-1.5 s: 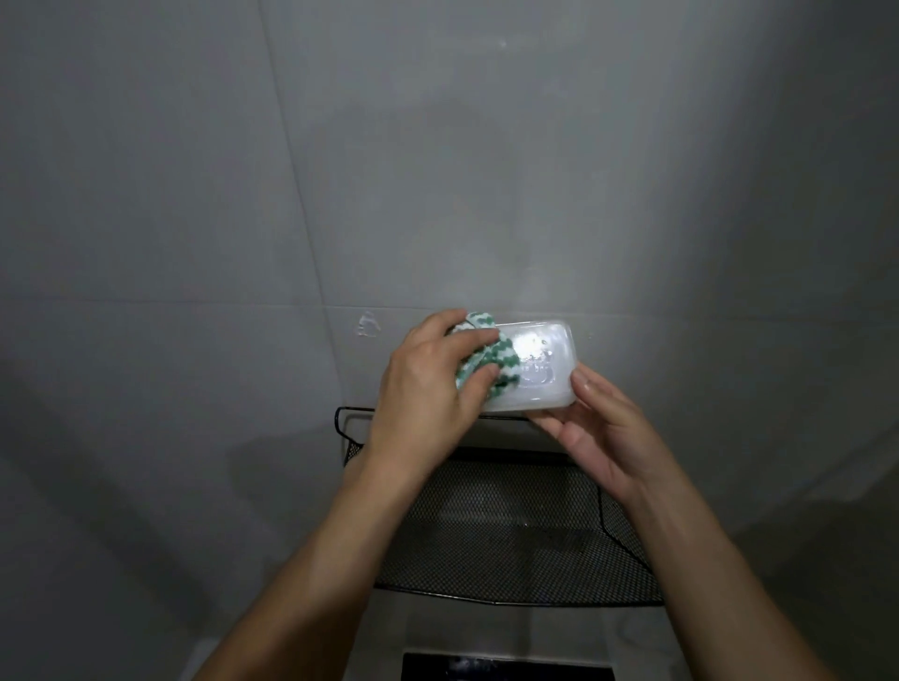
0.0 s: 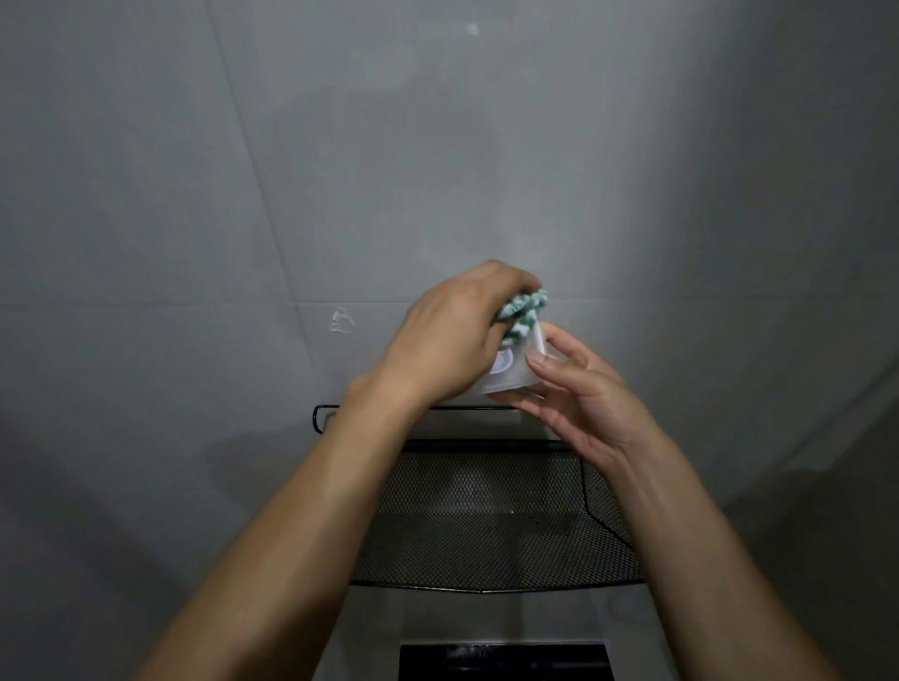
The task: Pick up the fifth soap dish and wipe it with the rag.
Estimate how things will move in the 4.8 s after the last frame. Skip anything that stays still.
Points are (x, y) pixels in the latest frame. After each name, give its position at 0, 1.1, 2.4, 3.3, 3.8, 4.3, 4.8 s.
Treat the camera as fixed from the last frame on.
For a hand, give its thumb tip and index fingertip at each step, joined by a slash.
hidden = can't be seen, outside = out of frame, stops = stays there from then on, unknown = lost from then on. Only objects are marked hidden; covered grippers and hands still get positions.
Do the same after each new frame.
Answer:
white soap dish with clear lid: (514, 362) (526, 356) (518, 410) (496, 422) (517, 430) (542, 416) (557, 423)
green and white striped rag: (517, 315) (483, 346) (448, 508) (448, 508) (448, 508) (481, 509) (462, 489)
left hand: (495, 317)/(533, 282) (516, 401)/(525, 370) (465, 448)/(452, 388) (411, 328)/(446, 353) (459, 408)/(460, 391) (448, 525)/(493, 493) (450, 479)/(459, 473)
right hand: (521, 362)/(509, 330) (540, 337)/(524, 318) (563, 395)/(549, 369) (534, 475)/(528, 383) (564, 428)/(546, 400) (591, 417)/(564, 404) (607, 425)/(581, 407)

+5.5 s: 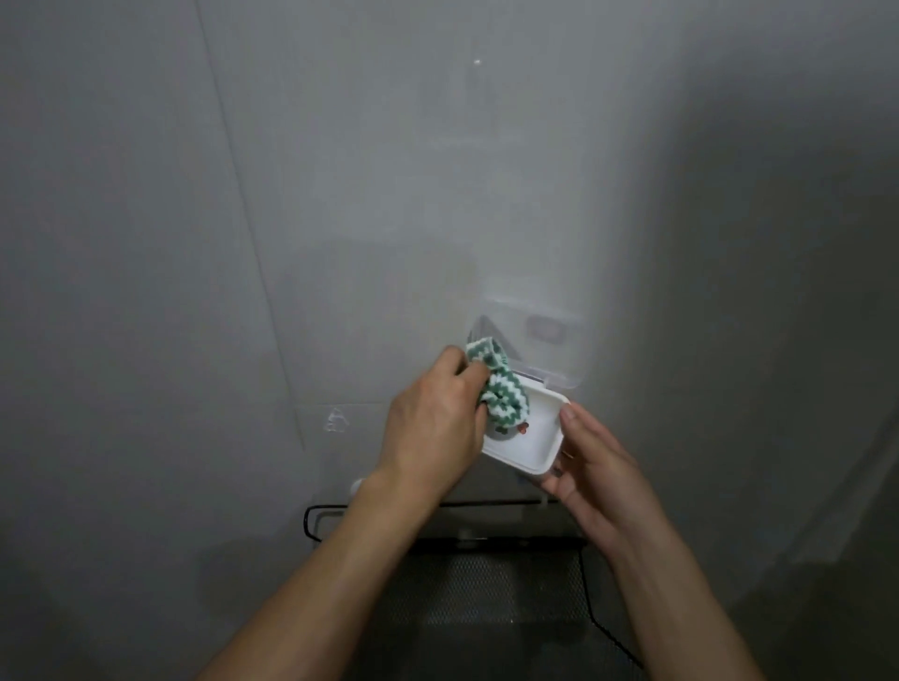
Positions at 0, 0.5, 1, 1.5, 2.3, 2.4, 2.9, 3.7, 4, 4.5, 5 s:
white soap dish with clear lid: (520, 421) (513, 423) (520, 450) (514, 454) (513, 488) (511, 489) (516, 496) (527, 498) (522, 515) (558, 494) (546, 533)
green and white striped rag: (497, 388) (523, 413) (534, 445) (540, 456) (529, 504) (532, 501) (489, 503) (496, 490) (500, 533) (469, 545) (461, 651)
left hand: (482, 402)/(482, 380) (516, 395)/(514, 383) (527, 442)/(532, 422) (534, 453)/(539, 422) (549, 520)/(540, 490) (549, 518)/(543, 489) (478, 486)/(490, 478) (490, 482)/(506, 473) (476, 512)/(504, 506) (468, 515)/(484, 499) (447, 627)/(460, 619)
right hand: (554, 410)/(533, 395) (542, 399)/(515, 393) (567, 406)/(534, 427) (559, 439)/(529, 436) (557, 474)/(530, 469) (556, 480)/(530, 468) (556, 489)/(540, 479) (568, 493)/(548, 480) (563, 505)/(549, 496) (600, 487)/(589, 480) (584, 504)/(568, 492)

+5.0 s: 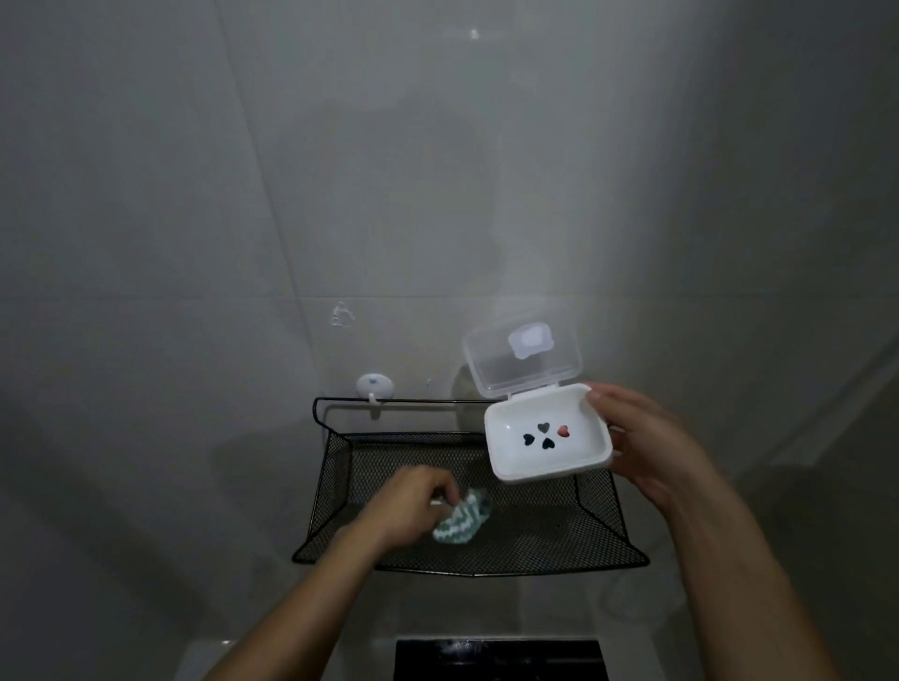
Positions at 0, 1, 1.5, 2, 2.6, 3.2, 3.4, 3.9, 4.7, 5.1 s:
white soap dish with clear lid: (545, 425) (527, 360) (529, 352) (536, 355) (541, 340) (505, 339) (499, 339) (510, 332) (518, 339) (529, 335)
green and white striped rag: (461, 518) (453, 500) (453, 500) (472, 503) (432, 370) (494, 416) (506, 404) (519, 421) (527, 438) (495, 402)
left hand: (447, 504)/(459, 498) (433, 416)/(435, 414) (482, 485)/(478, 458) (451, 514)/(461, 478) (417, 378)/(407, 368) (468, 406)/(472, 402) (488, 398)/(487, 392) (511, 422)/(544, 422) (528, 438)/(544, 425) (480, 390)/(482, 387)
right hand: (584, 400)/(570, 389) (584, 400)/(567, 397) (555, 419)/(532, 404) (567, 421)/(542, 408) (567, 404)/(542, 397) (544, 402)/(521, 397) (535, 402)/(512, 398) (544, 393)/(518, 388) (550, 401)/(525, 399) (560, 403)/(533, 396)

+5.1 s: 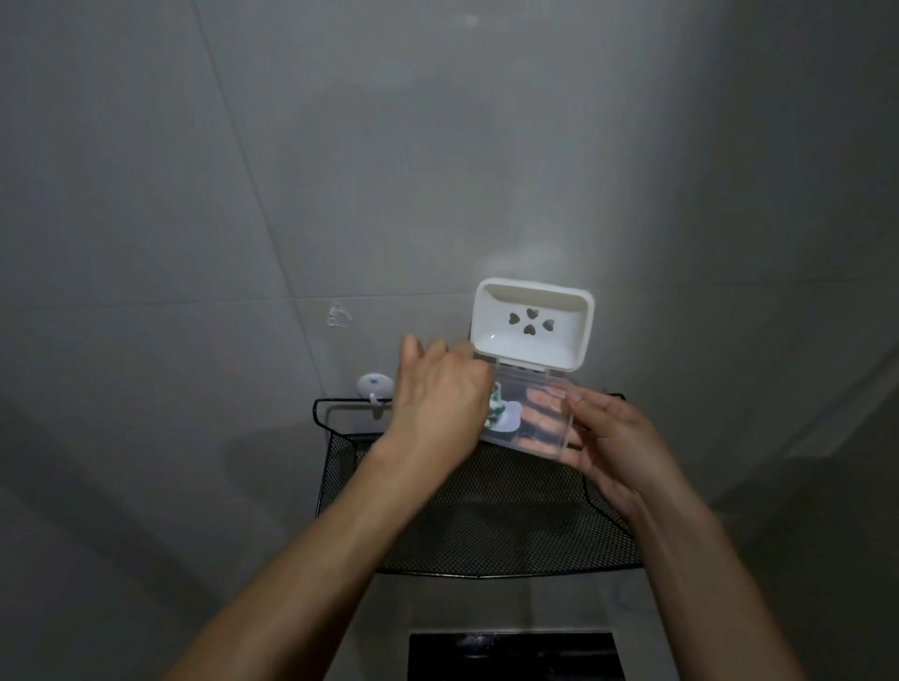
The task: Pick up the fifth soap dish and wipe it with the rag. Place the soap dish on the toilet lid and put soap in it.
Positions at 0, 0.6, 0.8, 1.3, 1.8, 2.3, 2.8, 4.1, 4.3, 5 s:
white soap dish with clear lid: (531, 330) (533, 339) (535, 340) (569, 342) (582, 337) (579, 365) (475, 471) (341, 422) (324, 449) outside
green and white striped rag: (494, 402) (530, 418) (491, 428) (451, 450) (439, 508) stops
left hand: (481, 388)/(483, 385) (531, 405)/(544, 391) (490, 408)/(503, 399) (443, 438)/(457, 430) (484, 435)/(495, 438) (488, 407)/(490, 393) (441, 358)/(441, 365) (285, 449)/(257, 381) (264, 492)/(227, 424) outside
right hand: (564, 399)/(537, 393) (561, 406)/(533, 403) (570, 407)/(544, 401) (592, 412)/(566, 404) (579, 410)/(554, 397) (556, 425)/(546, 403) (523, 459)/(521, 423) (397, 403)/(379, 351) (380, 423)/(350, 375) outside

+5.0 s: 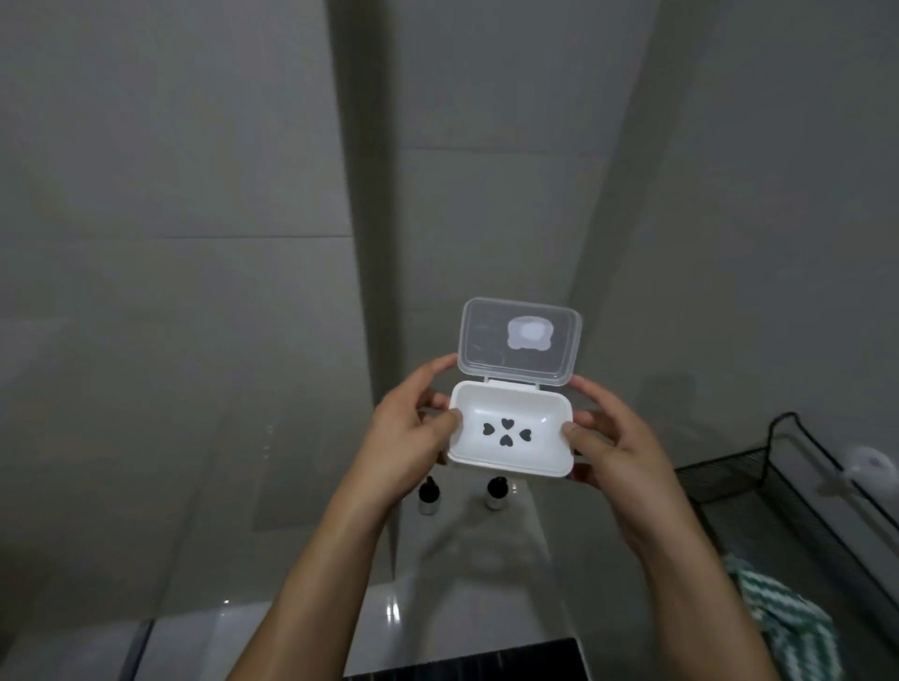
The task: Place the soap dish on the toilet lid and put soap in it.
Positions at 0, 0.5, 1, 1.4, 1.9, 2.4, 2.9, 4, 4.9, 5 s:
white soap dish with clear lid: (511, 421) (185, 437) outside outside hidden hidden hidden hidden hidden hidden
left hand: (452, 417)/(462, 360) (94, 461)/(95, 391) outside unknown
right hand: (565, 429)/(564, 377) (251, 424)/(235, 371) outside outside unknown

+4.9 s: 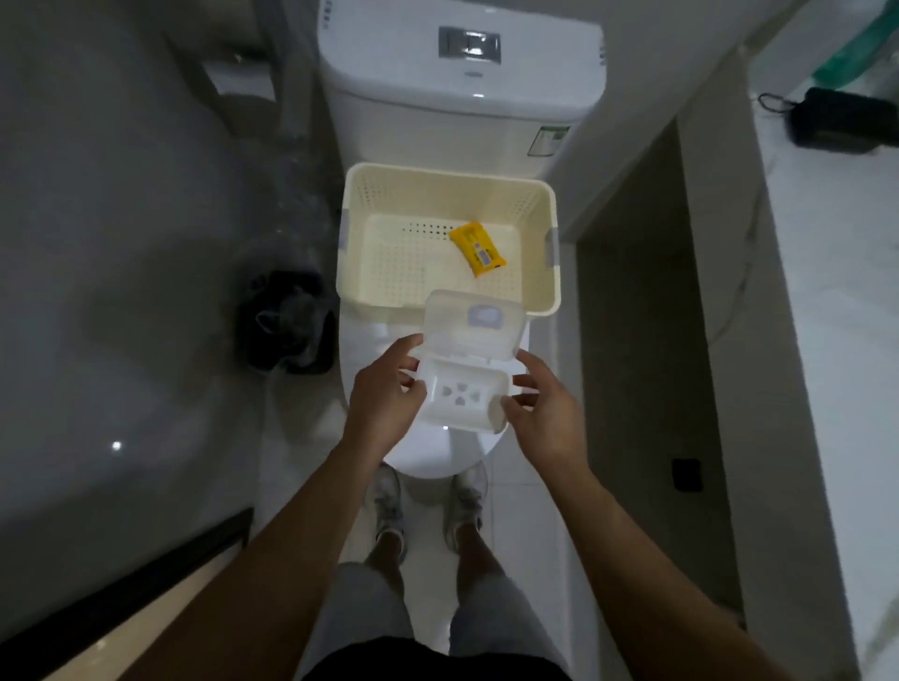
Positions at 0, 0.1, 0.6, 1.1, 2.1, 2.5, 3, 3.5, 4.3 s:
yellow wrapped soap bar: (478, 248) (478, 248) (478, 248) (478, 248) (477, 246) (473, 250) (464, 259) (473, 265) (476, 290)
left hand: (418, 381)/(424, 337) (421, 382)/(422, 344) (421, 380)/(417, 348) (427, 376)/(419, 346) (454, 260)/(469, 223) (452, 259)/(469, 229) (453, 260)/(450, 251) (461, 252)/(456, 256) (456, 293)/(454, 284)
right hand: (500, 391)/(513, 349) (487, 385)/(503, 350) (482, 377)/(484, 352) (486, 376)/(485, 348) (480, 267)/(492, 249) (477, 269)/(488, 247) (483, 249)/(478, 257) (487, 265)/(485, 270) (482, 308)/(485, 304)

